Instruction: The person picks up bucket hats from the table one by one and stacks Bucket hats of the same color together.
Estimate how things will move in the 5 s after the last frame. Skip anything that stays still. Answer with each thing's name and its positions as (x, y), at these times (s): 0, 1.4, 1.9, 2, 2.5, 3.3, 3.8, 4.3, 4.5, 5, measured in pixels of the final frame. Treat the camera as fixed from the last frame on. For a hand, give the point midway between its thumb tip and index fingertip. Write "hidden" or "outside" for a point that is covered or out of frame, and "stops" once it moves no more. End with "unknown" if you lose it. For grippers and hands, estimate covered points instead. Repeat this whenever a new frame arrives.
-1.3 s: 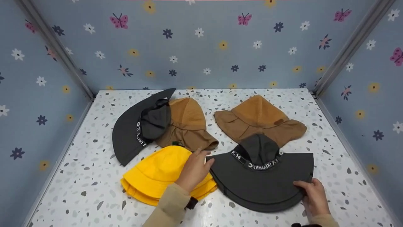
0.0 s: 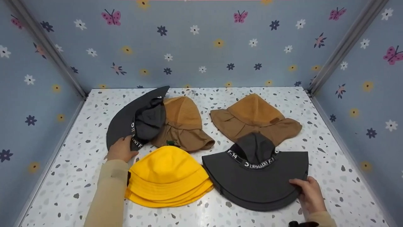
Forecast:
black bucket hat with white lettering: (137, 122) (135, 115) (141, 111) (145, 111) (169, 118) (202, 124) (204, 120) (209, 120) (211, 120) (214, 116)
left hand: (131, 141) (109, 127) (106, 121) (106, 120) (125, 116) (154, 119) (145, 118) (156, 120) (157, 120) (154, 120)
right hand: (287, 175) (296, 172) (258, 141) (246, 137) (224, 123) (230, 124) (238, 123) (244, 124) (245, 122) (262, 115)

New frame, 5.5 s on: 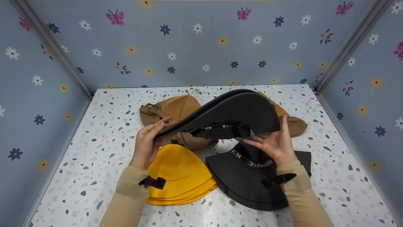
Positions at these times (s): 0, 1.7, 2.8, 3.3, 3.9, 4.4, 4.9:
black bucket hat with white lettering: (225, 117) (241, 154) (274, 172) (267, 173) (267, 176) stops
left hand: (160, 120) (186, 137) (218, 155) (213, 156) (211, 159) stops
right hand: (268, 115) (282, 126) unknown

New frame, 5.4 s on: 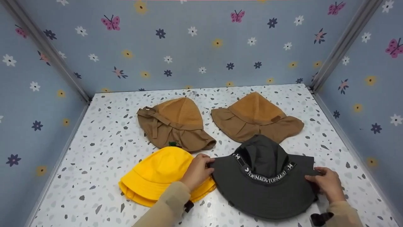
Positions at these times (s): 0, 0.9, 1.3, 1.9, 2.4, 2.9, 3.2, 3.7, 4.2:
brown bucket hat with leather tag: (257, 117) (257, 117) (257, 117) (257, 117) (257, 117) (254, 113) (254, 113) (250, 115) (247, 116)
left hand: (210, 161) (212, 147) (215, 146) (216, 144) (229, 129) (218, 121) (218, 121) (218, 121) (222, 121)
right hand: (306, 167) (289, 126) (286, 131) (283, 127) (283, 128) (281, 125) (278, 125) (280, 125) (284, 128)

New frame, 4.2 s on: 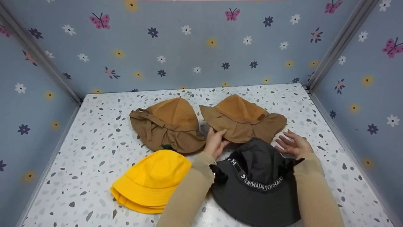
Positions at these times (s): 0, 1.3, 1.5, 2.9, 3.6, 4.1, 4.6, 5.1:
brown bucket hat with leather tag: (242, 119) (212, 110) (211, 106) (223, 110) (219, 125) (212, 130) (193, 124) (181, 121)
left hand: (217, 122) (191, 112) (187, 110) (181, 115) (169, 118) (164, 123) (144, 112) (141, 116)
right hand: (280, 129) (278, 128) (278, 120) (256, 114) (255, 119) (247, 123) (237, 125) (221, 120)

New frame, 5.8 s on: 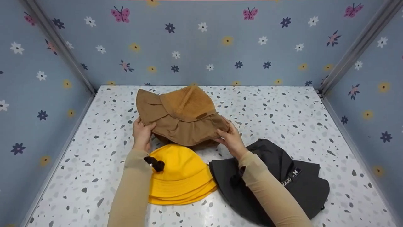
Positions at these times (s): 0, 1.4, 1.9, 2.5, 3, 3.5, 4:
brown bucket hat with leather tag: (184, 115) (189, 113) (201, 111) (212, 113) (216, 116) (216, 118) hidden
brown bucket hat with strap: (198, 144) hidden hidden (205, 136) (207, 142) (207, 147) hidden
left hand: (145, 116) (148, 118) (157, 115) (183, 121) (188, 128) (188, 133) unknown
right hand: (215, 121) (224, 122) (240, 116) (254, 116) (258, 120) (258, 122) unknown

